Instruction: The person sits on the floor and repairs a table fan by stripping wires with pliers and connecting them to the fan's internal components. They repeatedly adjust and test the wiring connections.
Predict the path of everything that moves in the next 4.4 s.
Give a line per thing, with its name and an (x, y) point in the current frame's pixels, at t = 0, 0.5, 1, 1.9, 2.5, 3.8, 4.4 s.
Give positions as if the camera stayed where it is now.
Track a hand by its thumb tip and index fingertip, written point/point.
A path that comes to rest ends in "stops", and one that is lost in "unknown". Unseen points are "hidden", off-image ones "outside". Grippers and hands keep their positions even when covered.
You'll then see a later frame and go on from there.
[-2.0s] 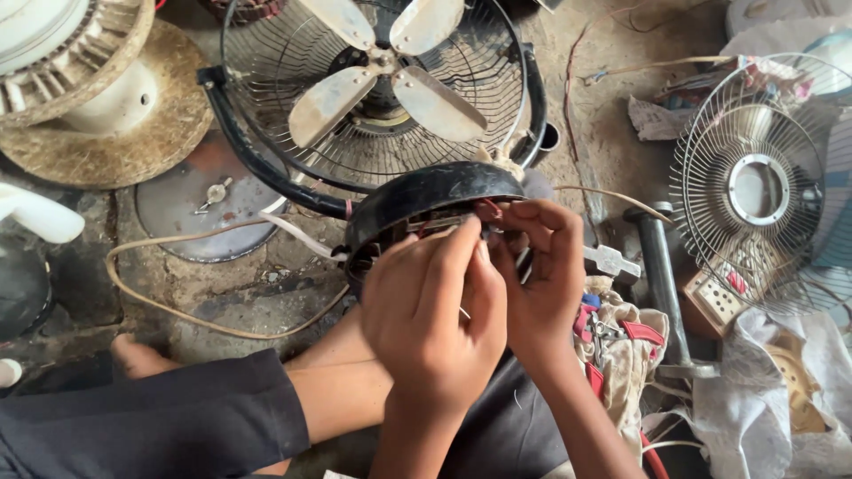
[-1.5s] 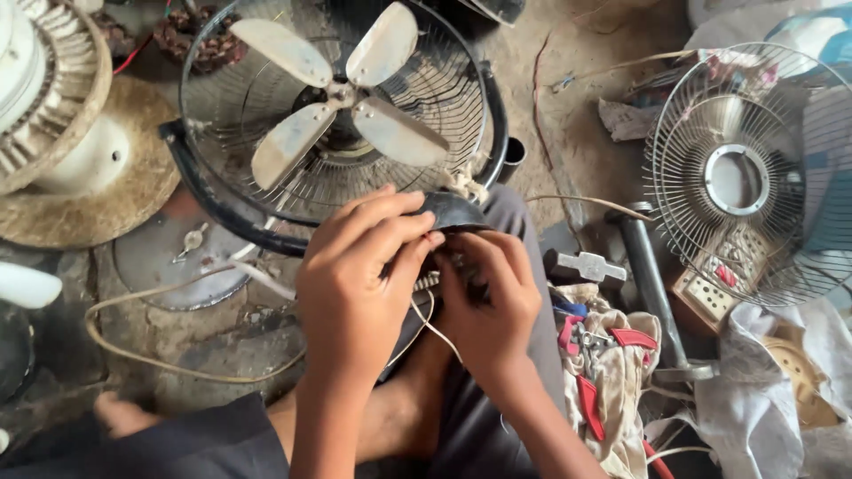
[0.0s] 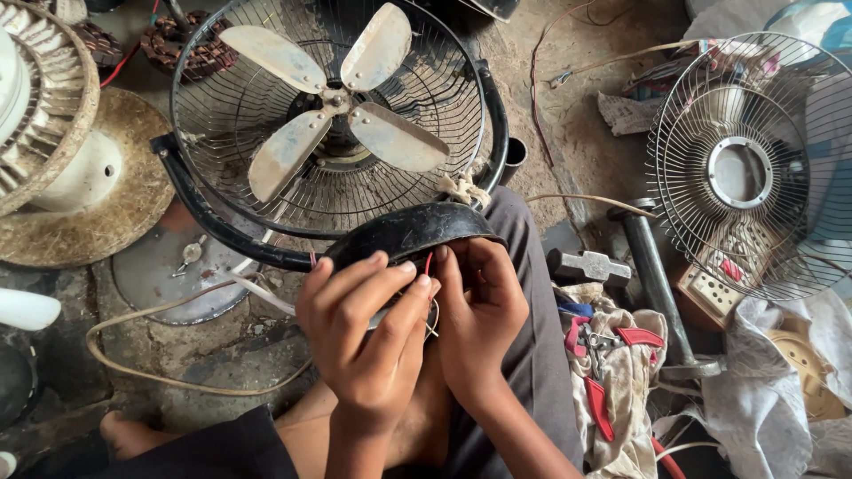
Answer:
black table fan with open base: (346, 152) (343, 154) (369, 151) (332, 163) (332, 171) (338, 175) (339, 162)
left hand: (436, 286)/(428, 282) (461, 300)/(466, 297) (457, 310)/(450, 300) (372, 351)/(349, 344) (383, 360)/(363, 342) (458, 401)/(477, 401) (458, 275)/(465, 283)
right hand: (441, 254)/(449, 248) (437, 271)/(445, 248) (437, 260)/(450, 249) (445, 256)/(452, 246) (475, 281)/(501, 265) (420, 265)/(419, 250) (478, 295)/(486, 278)

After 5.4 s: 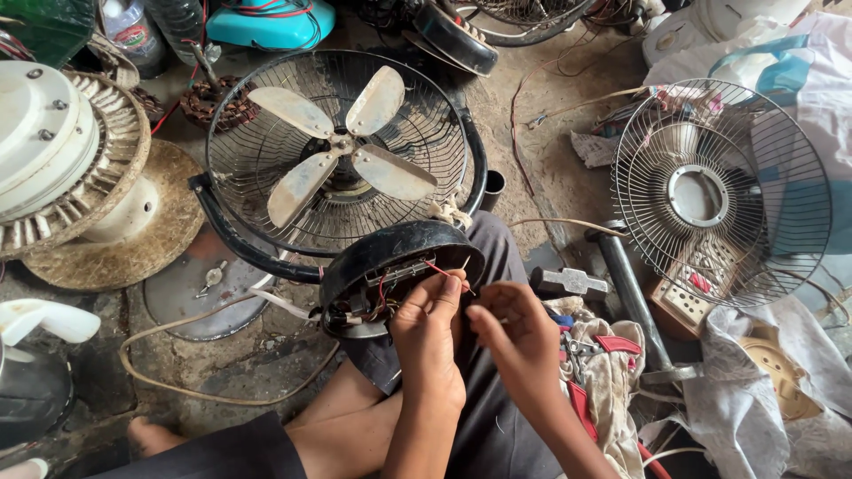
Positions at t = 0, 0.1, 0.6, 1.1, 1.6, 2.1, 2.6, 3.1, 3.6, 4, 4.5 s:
black table fan with open base: (353, 188) (355, 188) (360, 185) (361, 191) (343, 198) (343, 195) (342, 194) (338, 195) (337, 196) (344, 191) (352, 183)
left hand: (453, 281)/(457, 271) (454, 281)/(460, 272) (456, 274)/(462, 271) (445, 314)/(447, 308) (410, 307)/(413, 307) (354, 307)/(357, 305) (340, 312)/(344, 306) (337, 312)/(343, 308) (364, 313)/(365, 311) (422, 293)/(431, 279) (394, 274)/(398, 284)
right hand: (480, 313)/(485, 298) (472, 308)/(485, 287) (486, 282)/(476, 301) (472, 306)/(460, 285) (438, 298)/(431, 285) (455, 274)/(439, 259) (447, 277)/(434, 260) (445, 277)/(430, 262) (441, 270)/(435, 255) (442, 267)/(438, 250) (431, 273)/(426, 253)

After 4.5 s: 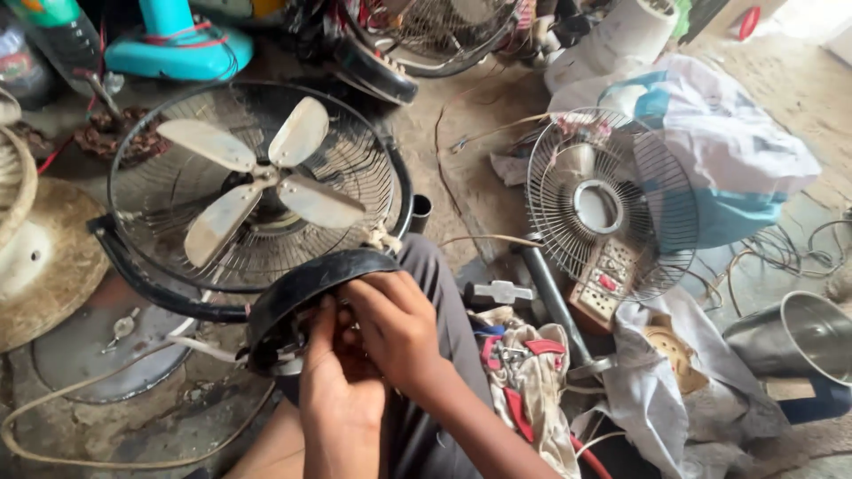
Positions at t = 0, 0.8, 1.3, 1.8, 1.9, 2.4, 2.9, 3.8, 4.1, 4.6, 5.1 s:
black table fan with open base: (270, 218) (323, 217) (312, 234) (293, 237) (292, 237) (291, 232) (291, 232) (279, 232) (281, 233) (304, 205) (296, 209)
left hand: (325, 305)/(329, 316) (316, 296)/(323, 299) (353, 316)/(345, 299) (339, 319)/(360, 327) (334, 310)/(354, 327) (332, 298)/(345, 318) (342, 305)/(345, 309) (327, 332)/(333, 295) (331, 326)/(343, 287) (339, 317)/(359, 280) (363, 306)/(370, 284)
right hand: (358, 303)/(349, 285) (375, 318)/(369, 293) (369, 320)/(368, 296) (368, 302)/(369, 289) (368, 303)/(367, 289) (371, 307)/(366, 291) (367, 297)/(368, 286) (370, 298)/(371, 284) (369, 301)/(377, 288) (357, 293)/(356, 303) (362, 302)/(360, 303)

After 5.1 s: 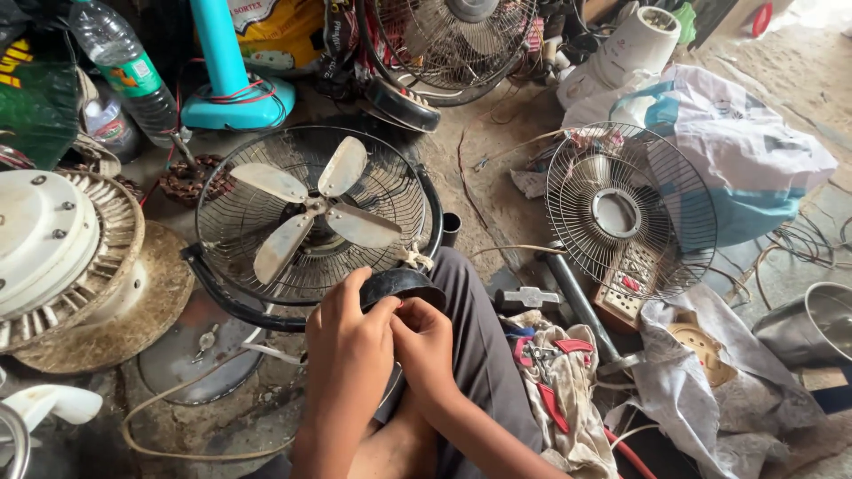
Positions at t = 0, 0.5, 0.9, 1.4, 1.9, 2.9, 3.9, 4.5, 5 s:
short white wire: (407, 381) (407, 381) (407, 381) (407, 381) (407, 381) (407, 381) (457, 330) (467, 327) (466, 326)
left hand: (385, 317)/(389, 298) (378, 316)/(386, 306) (263, 384)/(265, 369) (243, 422)/(246, 408) (332, 405)/(319, 385) (387, 350)/(396, 340) (329, 377)/(332, 367) (464, 339)/(445, 331) (451, 322)/(455, 324)
right hand: (387, 314)/(385, 316) (398, 313)/(395, 324) (385, 338)/(384, 328) (421, 345)/(415, 329) (464, 336)/(462, 320) (439, 340)/(453, 310) (460, 301)/(467, 280) (496, 339)/(498, 342) (548, 373)/(551, 376)

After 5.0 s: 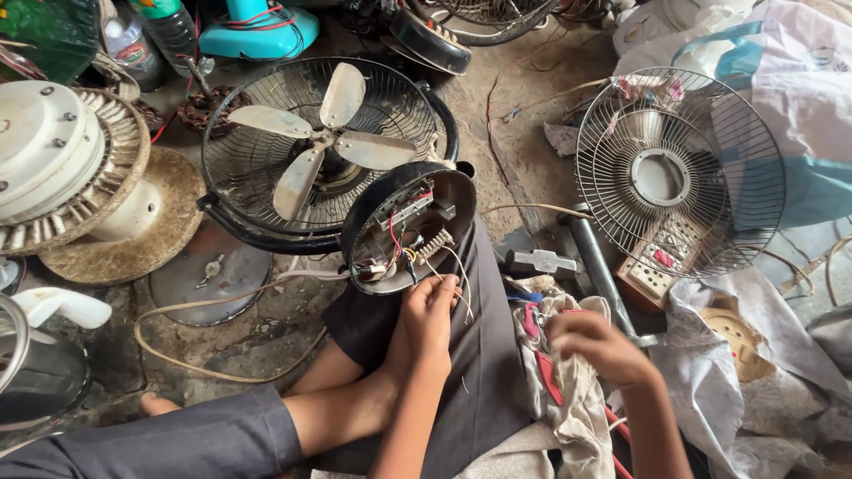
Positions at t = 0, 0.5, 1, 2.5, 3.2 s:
short white wire: (462, 281) (452, 259) (441, 261) (518, 268) hidden
left hand: (453, 279)/(457, 282) (476, 310)/(469, 306) (436, 276)/(446, 275) (449, 324)/(462, 329) (438, 349)/(452, 348)
right hand: (548, 344)/(550, 348) (443, 272)/(459, 281) (556, 349)/(547, 352) (524, 276)/(517, 262) (513, 226)/(518, 211)

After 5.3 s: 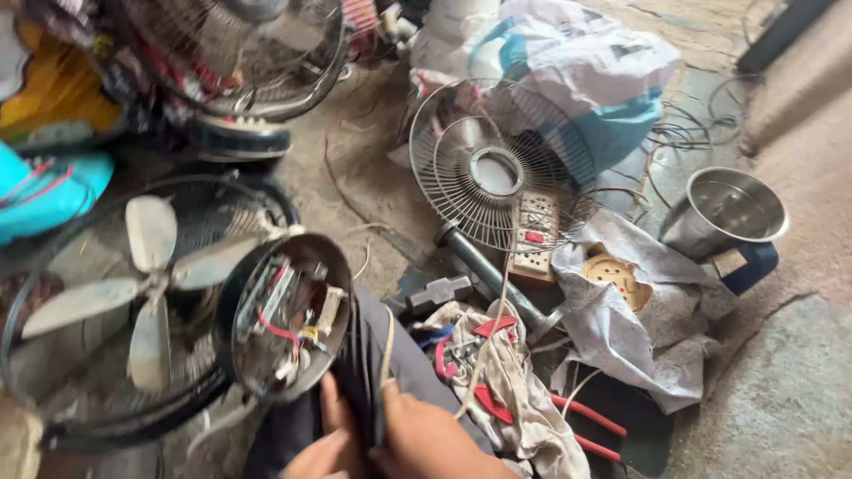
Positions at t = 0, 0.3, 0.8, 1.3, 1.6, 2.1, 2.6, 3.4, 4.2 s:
black table fan with open base: (180, 309) (180, 309) (180, 309) (180, 309) (180, 309) (180, 309) (163, 318) (176, 331) (174, 307)
long beige power cord: (393, 386) (414, 455) (414, 458) (365, 418) (363, 427) (352, 411) (420, 285) (366, 340) (371, 307)
right hand: (395, 435)/(394, 401) (478, 319)/(486, 326) (480, 276)/(490, 273) (431, 418)/(421, 409) (442, 398)/(421, 404) (381, 310)/(358, 319) (441, 274)/(437, 288) (372, 273)/(362, 265) (339, 275)/(336, 274)

